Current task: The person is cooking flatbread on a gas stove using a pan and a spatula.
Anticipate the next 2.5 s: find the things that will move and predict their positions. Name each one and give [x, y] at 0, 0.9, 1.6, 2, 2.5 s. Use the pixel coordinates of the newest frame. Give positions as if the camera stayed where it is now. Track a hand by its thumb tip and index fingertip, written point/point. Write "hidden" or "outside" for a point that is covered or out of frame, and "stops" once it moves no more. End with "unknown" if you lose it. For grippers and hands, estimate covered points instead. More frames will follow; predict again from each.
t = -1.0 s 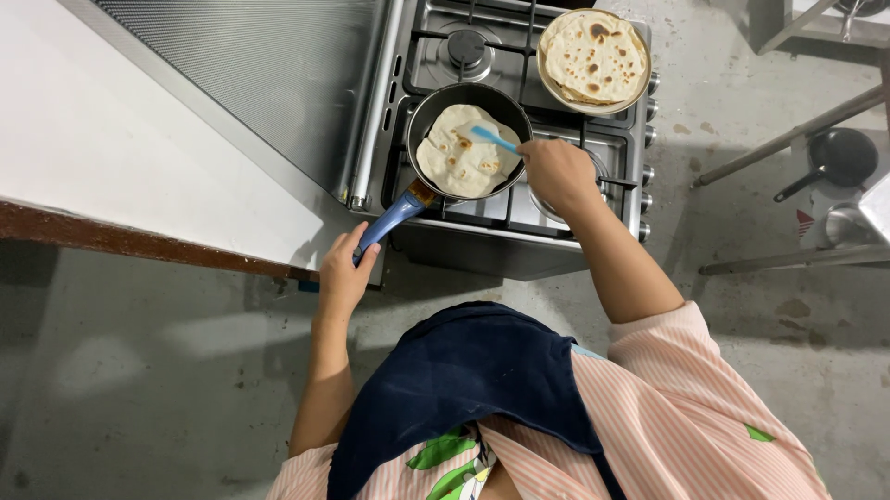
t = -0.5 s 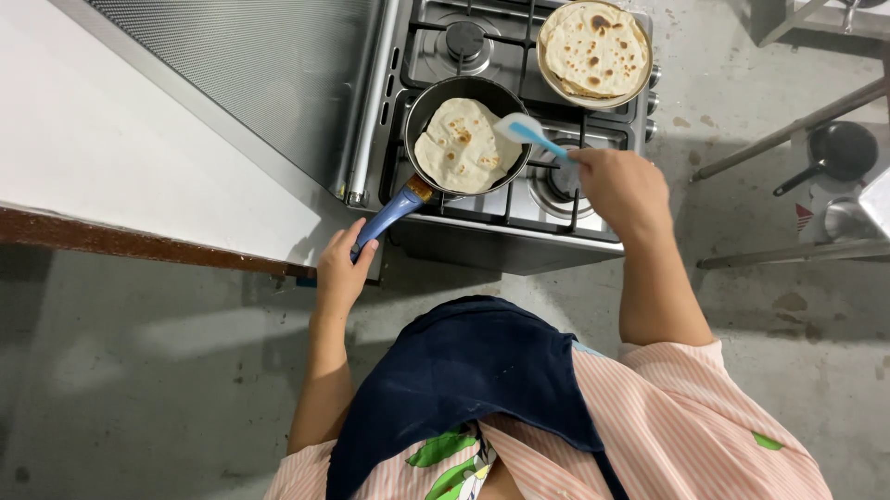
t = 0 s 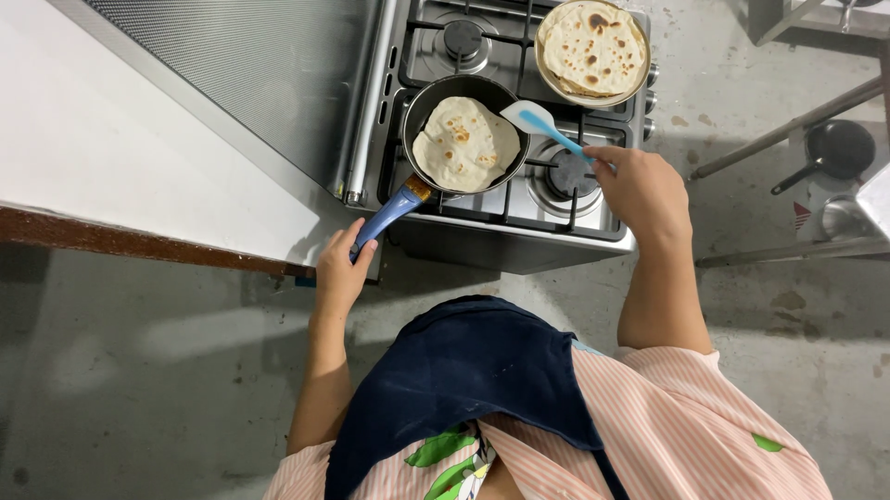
black frying pan with blue handle: [464, 135] [449, 128] [441, 140] stops
blue and white spatula: [556, 136] [558, 123] [549, 131] [542, 137] [534, 140]
pale, lightly browned flatbread: [464, 143] [448, 140] [441, 151] stops
left hand: [374, 241]/[362, 218] [421, 250]/[423, 253] [411, 259]/[414, 266] stops
right hand: [597, 164]/[589, 154] [598, 161]/[593, 140] [591, 169]/[585, 149] [584, 171]/[578, 152] [579, 175]/[569, 156]

